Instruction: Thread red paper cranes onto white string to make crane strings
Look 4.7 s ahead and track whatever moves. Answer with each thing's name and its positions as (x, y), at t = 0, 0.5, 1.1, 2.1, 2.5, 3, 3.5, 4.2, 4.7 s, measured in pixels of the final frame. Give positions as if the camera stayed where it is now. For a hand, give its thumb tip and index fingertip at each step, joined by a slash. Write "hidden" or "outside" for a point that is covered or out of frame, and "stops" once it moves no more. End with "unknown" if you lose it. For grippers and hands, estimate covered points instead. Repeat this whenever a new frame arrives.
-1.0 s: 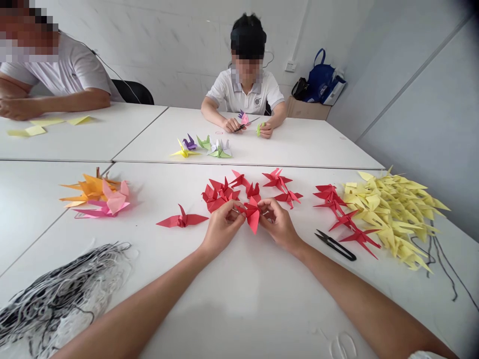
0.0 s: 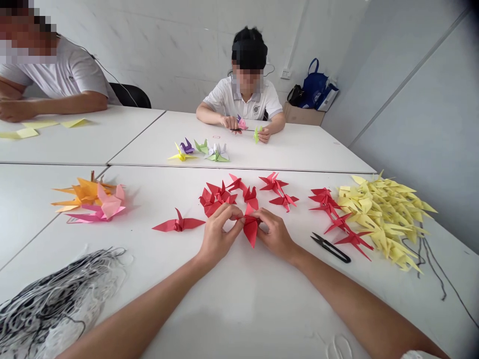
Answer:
red paper crane: (251, 220) (257, 216) (261, 219) (271, 218) (269, 219) hidden hidden hidden hidden
red paper crane: (249, 194) (249, 194) (249, 194) (249, 194) (249, 194) (250, 198) (246, 203) (260, 211) (263, 213)
left hand: (241, 218)/(242, 222) (222, 207)/(224, 212) (226, 208)/(228, 214) (253, 233)/(250, 243) (251, 233)/(250, 239) (245, 222)/(246, 229) (244, 224)/(245, 227) (244, 225)/(249, 226) (246, 226)/(253, 232)
right hand: (253, 225)/(247, 222) (266, 215)/(252, 216) (264, 209)/(257, 218) (272, 209)/(264, 206) (273, 211)/(264, 213) (252, 202)/(251, 184) (261, 204)/(257, 204) (269, 208)/(271, 206) (271, 207)/(273, 205)

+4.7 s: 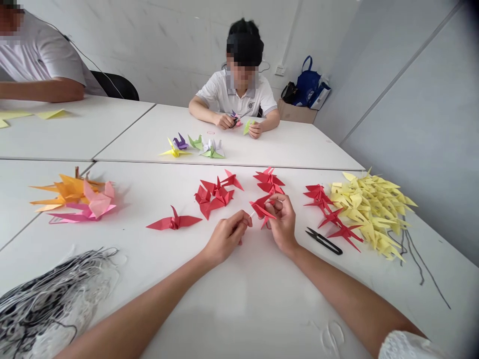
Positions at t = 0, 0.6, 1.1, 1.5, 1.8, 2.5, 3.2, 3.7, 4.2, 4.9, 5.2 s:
red paper crane: (262, 208) (261, 208) (261, 208) (260, 208) (261, 208) (261, 208) (260, 209) (259, 208) (261, 208) (255, 212) (250, 215)
left hand: (243, 222)/(250, 228) (244, 222)/(250, 229) (244, 223)/(250, 229) (243, 223)/(249, 229) (243, 223)/(249, 229) (243, 223)/(249, 229) (244, 223)/(250, 230) (243, 224)/(250, 230) (244, 223)/(250, 231) (245, 223)/(247, 231) (242, 221)/(239, 228)
right hand: (268, 203)/(270, 201) (267, 204)/(269, 202) (268, 203)/(270, 202) (267, 205)/(269, 203) (268, 204)/(269, 202) (267, 205)/(269, 202) (266, 206)/(267, 203) (263, 207)/(267, 202) (266, 205)/(270, 201) (260, 211)/(264, 205) (259, 215)/(260, 209)

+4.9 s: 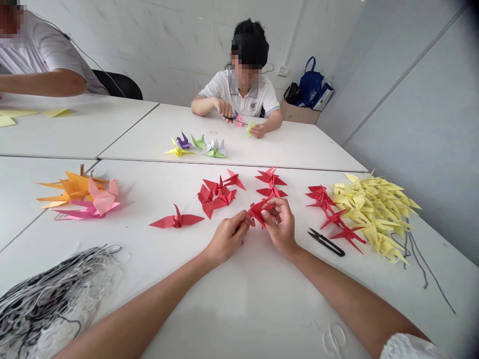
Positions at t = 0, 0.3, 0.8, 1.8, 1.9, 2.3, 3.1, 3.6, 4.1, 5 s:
red paper crane: (258, 211) (253, 215) (249, 216) (253, 220) (253, 219) (258, 219) stops
right hand: (263, 211)/(266, 205) (262, 215)/(263, 209) (259, 218)/(258, 212) (259, 218)/(257, 218) (260, 217)/(258, 218) (266, 211)/(263, 216) stops

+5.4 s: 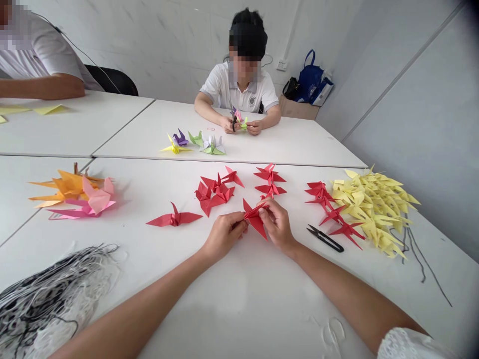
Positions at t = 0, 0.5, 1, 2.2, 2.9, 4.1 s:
red paper crane: (254, 216) (252, 216) (252, 215) (249, 216) (244, 224) (246, 227)
left hand: (244, 223)/(244, 233) (247, 223)/(245, 233) (248, 221)/(247, 228) (243, 221)/(248, 222) (231, 216)/(247, 209) (246, 220)/(251, 221)
right hand: (260, 208)/(258, 215) (260, 210)/(258, 216) (260, 210)/(258, 216) (270, 207)/(267, 212) (276, 216)/(274, 219) (268, 213)/(266, 217)

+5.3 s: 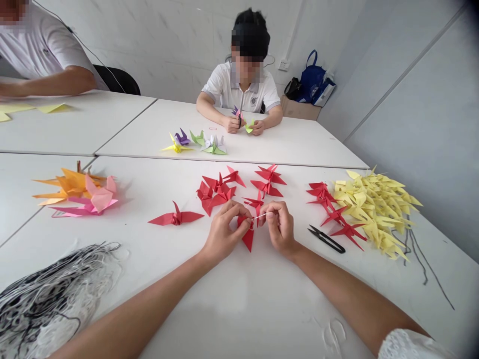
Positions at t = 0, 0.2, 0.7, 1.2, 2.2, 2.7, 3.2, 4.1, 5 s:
red paper crane: (246, 227) (246, 227) (245, 227) (245, 228) (242, 222) (239, 218) stops
left hand: (246, 219)/(251, 223) (244, 217)/(248, 222) (244, 216)/(248, 221) (244, 214)/(247, 220) (240, 211)/(243, 217) (244, 216)/(250, 219) stops
right hand: (269, 213)/(267, 217) (269, 213)/(267, 217) (269, 213)/(266, 217) (268, 213)/(266, 217) (269, 213)/(267, 217) (269, 213)/(266, 216) (272, 211)/(269, 216) (271, 211)/(268, 216) (280, 198)/(277, 204)

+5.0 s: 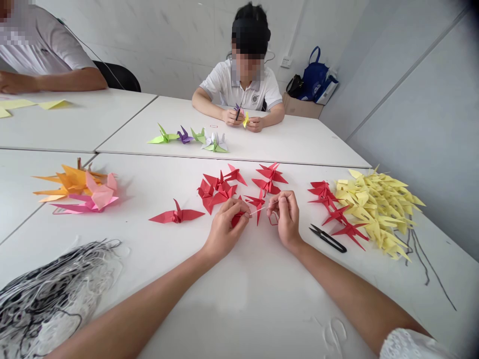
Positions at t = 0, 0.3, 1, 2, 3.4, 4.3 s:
red paper crane: (257, 203) (257, 203) (257, 203) (257, 203) (257, 203) (311, 174)
red paper crane: (237, 217) (237, 217) (238, 223) (245, 238) (265, 255) (341, 145)
red paper crane: (267, 186) (267, 186) (267, 186) (267, 186) (267, 186) (294, 196)
red paper crane: (271, 175) (271, 175) (271, 175) (271, 175) (271, 175) (281, 213)
white string: (257, 210) (251, 214) (250, 215) (257, 222) (275, 248) (392, 84)
left hand: (245, 213)/(250, 221) (246, 213)/(250, 220) (244, 212)/(249, 217) (250, 224)/(256, 229) (257, 240)/(263, 240) (251, 231)/(260, 232)
right hand: (281, 197)/(279, 203) (289, 192)/(285, 196) (251, 219)/(250, 224) (292, 228)/(290, 223) (284, 250)/(282, 264) unknown

